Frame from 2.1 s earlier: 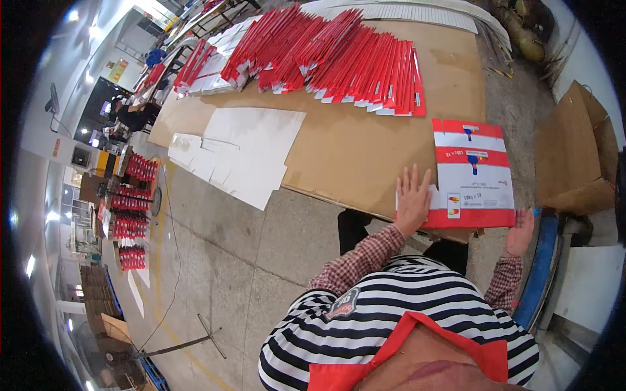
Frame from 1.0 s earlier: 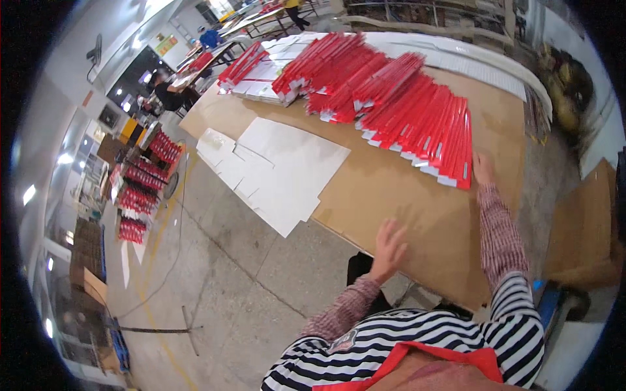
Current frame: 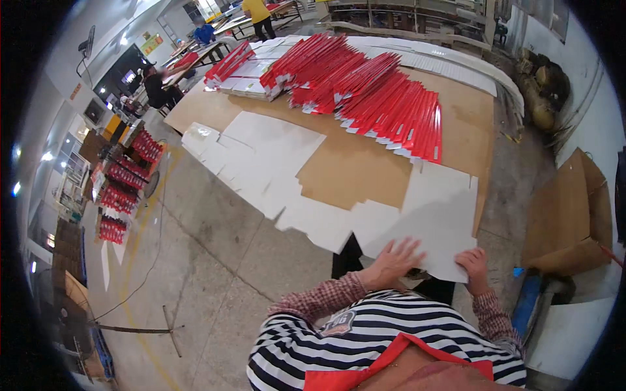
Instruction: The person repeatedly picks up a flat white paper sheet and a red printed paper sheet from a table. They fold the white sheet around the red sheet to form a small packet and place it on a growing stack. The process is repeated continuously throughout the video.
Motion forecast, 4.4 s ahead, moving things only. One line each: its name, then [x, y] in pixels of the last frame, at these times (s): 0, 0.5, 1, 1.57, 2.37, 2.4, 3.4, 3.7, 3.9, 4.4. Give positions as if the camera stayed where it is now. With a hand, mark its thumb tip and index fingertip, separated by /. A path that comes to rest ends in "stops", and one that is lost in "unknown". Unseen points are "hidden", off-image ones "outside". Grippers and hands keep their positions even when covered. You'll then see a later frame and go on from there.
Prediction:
red and white printed carton blank: [401, 227] [411, 226] [414, 229] [440, 239] [424, 205] [426, 205] [425, 217] [428, 220] [439, 216] [440, 217]
left hand: [404, 288]/[424, 251] [426, 258]/[431, 240] [401, 247]/[401, 231] [435, 296]/[456, 255] [378, 224]/[374, 214] [372, 224]/[367, 213] [358, 229]/[345, 226] [399, 252]/[397, 208] [403, 250]/[402, 209] [405, 252]/[402, 216]
right hand: [457, 268]/[458, 261] [464, 247]/[477, 229] [441, 264]/[442, 247] [493, 261]/[495, 253] [425, 248]/[428, 226] [425, 249]/[428, 228] [395, 257]/[388, 238] [416, 252]/[412, 226] [416, 255]/[414, 226] [409, 258]/[412, 233]

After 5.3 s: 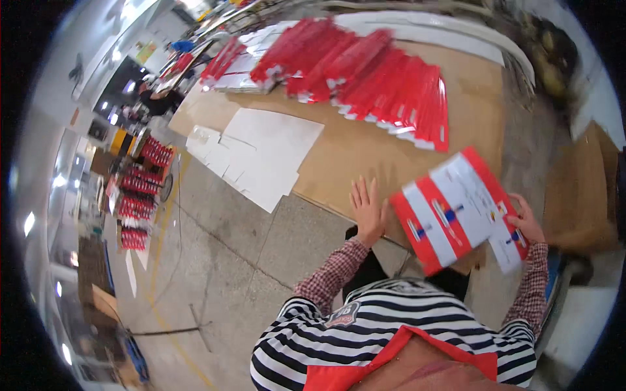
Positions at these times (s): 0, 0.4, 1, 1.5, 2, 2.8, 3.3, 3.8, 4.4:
red and white printed carton blank: [456, 213] [459, 109] [449, 114] [449, 114] [449, 114] [449, 114] [449, 114] [449, 114] hidden
red and white printed carton blank: [259, 154] [259, 154] [256, 151] [307, 187] [402, 225] [421, 213] [425, 213] [428, 213] [443, 198]
left hand: [390, 205]/[378, 182] [393, 200]/[382, 179] [279, 194]/[274, 187] [328, 218]/[329, 214] [422, 286]/[448, 245] [436, 232]/[439, 225] [411, 229]/[410, 211] [439, 271]/[447, 230] [419, 273]/[430, 234]
right hand: [509, 218]/[508, 196] [457, 108]/[459, 101] [479, 168]/[476, 167] [396, 225]/[386, 209] [483, 271]/[482, 253] [495, 242]/[504, 226] [455, 250]/[457, 233] [463, 250]/[470, 229] [450, 233]/[448, 203]

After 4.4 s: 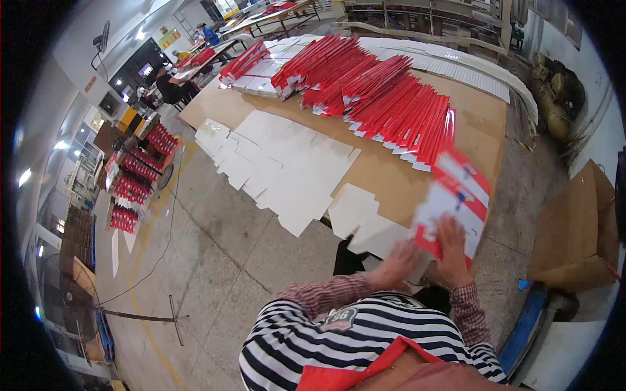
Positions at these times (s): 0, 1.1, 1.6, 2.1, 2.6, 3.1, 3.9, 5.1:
red and white printed carton blank: [435, 217] [433, 226] [440, 229] [447, 228] [448, 226] [481, 227] [458, 142] [448, 139]
red and white printed carton blank: [291, 176] [291, 176] [291, 176] [291, 176] [291, 176] [291, 176] [291, 176] [408, 237]
left hand: [406, 289]/[419, 251] [353, 264]/[364, 248] [366, 234]/[358, 227] [406, 263]/[411, 219] [415, 243]/[418, 220] [439, 257]/[451, 234] [393, 217]/[387, 196] [404, 272]/[419, 260]
right hand: [439, 252]/[439, 222] [396, 264]/[393, 246] [396, 269]/[394, 249] [425, 263]/[425, 236] [424, 260]/[423, 243] [457, 265]/[473, 254] [459, 140]/[461, 134] [477, 288]/[477, 280]

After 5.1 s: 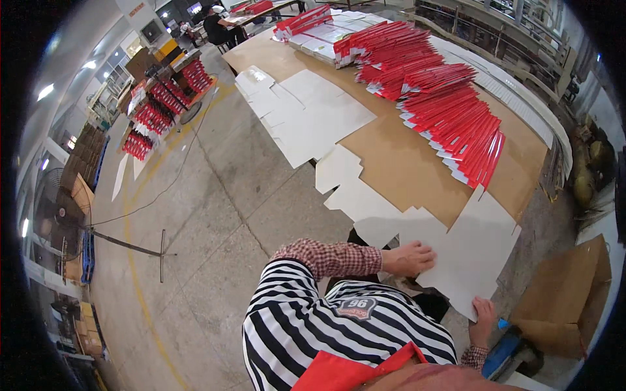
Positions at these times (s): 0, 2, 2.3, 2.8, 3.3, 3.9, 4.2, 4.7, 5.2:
red and white printed carton blank: [430, 239] [438, 241] [458, 265] [458, 231] [443, 222] [443, 241] [462, 247] stops
left hand: [414, 272]/[432, 265] [424, 296]/[452, 265] [440, 304]/[468, 282] [424, 236]/[419, 228] [399, 236]/[405, 227] [380, 223]/[365, 215] [422, 267]/[435, 233] [417, 268]/[432, 228] [422, 256]/[434, 231]
right hand: [473, 310]/[476, 304] [469, 285]/[486, 269] [481, 274]/[498, 259] [449, 265]/[467, 238] [414, 239]/[416, 221] [418, 259]/[415, 244] [417, 281]/[418, 255] [427, 274]/[443, 247] [423, 269]/[440, 249]

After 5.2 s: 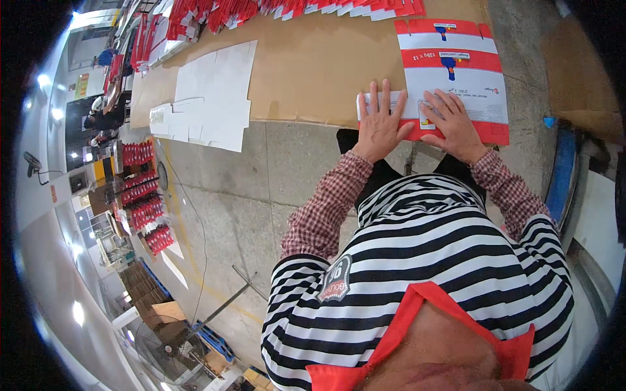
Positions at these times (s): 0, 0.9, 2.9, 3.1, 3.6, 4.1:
red and white printed carton blank: [446, 86] [469, 83] outside outside hidden hidden
red and white printed carton blank: [209, 98] [209, 98] [209, 98] [209, 98] [214, 100] [225, 96]
stack of white carton blanks: [209, 98] [209, 98] [209, 98] [209, 98] [215, 99] [229, 94]
row of folded red cartons: [347, 7] [347, 7] outside stops
left hand: [412, 125]/[402, 92] [364, 101]/[341, 82] [378, 102]/[364, 84] [326, 110]/[306, 101] [211, 139]/[219, 133] [230, 130]/[229, 127]
right hand: [424, 138]/[424, 105] [529, 96]/[519, 70] [328, 40]/[315, 15] [372, 60]/[355, 32] [416, 86]/[401, 60] [418, 88]/[402, 61]

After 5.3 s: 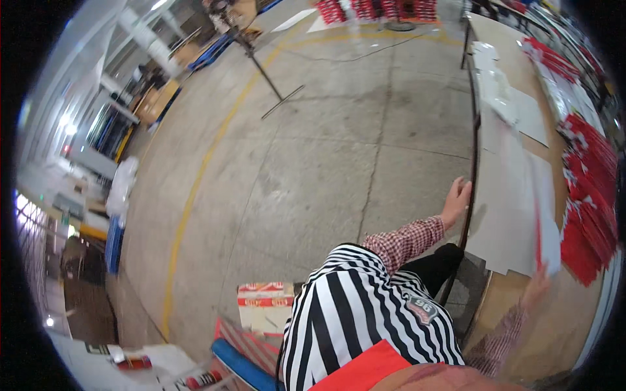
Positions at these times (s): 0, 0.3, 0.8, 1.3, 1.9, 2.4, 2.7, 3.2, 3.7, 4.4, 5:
red and white printed carton blank: [533, 200] [526, 279] [504, 333] [504, 319] [499, 329] [495, 341] [505, 335] [508, 340] [505, 347] [496, 367] [499, 366]
left hand: [467, 184]/[466, 180] [495, 297]/[521, 275] [465, 345]/[476, 344] [472, 352]/[480, 353] [464, 355]/[475, 354] [439, 368]/[468, 375] [464, 331]/[480, 330] [488, 299]/[491, 293] [458, 284]/[473, 293] [464, 338]/[489, 328] [462, 340]/[494, 327]
right hand: [537, 267]/[536, 266] [504, 319]/[515, 309] [491, 311]/[502, 300] [493, 315]/[506, 305] [493, 327]/[508, 317] [486, 340]/[503, 332] [481, 348]/[500, 341] [471, 348]/[494, 347] [467, 324]/[482, 315] [449, 342]/[470, 329] [459, 346]/[483, 343]

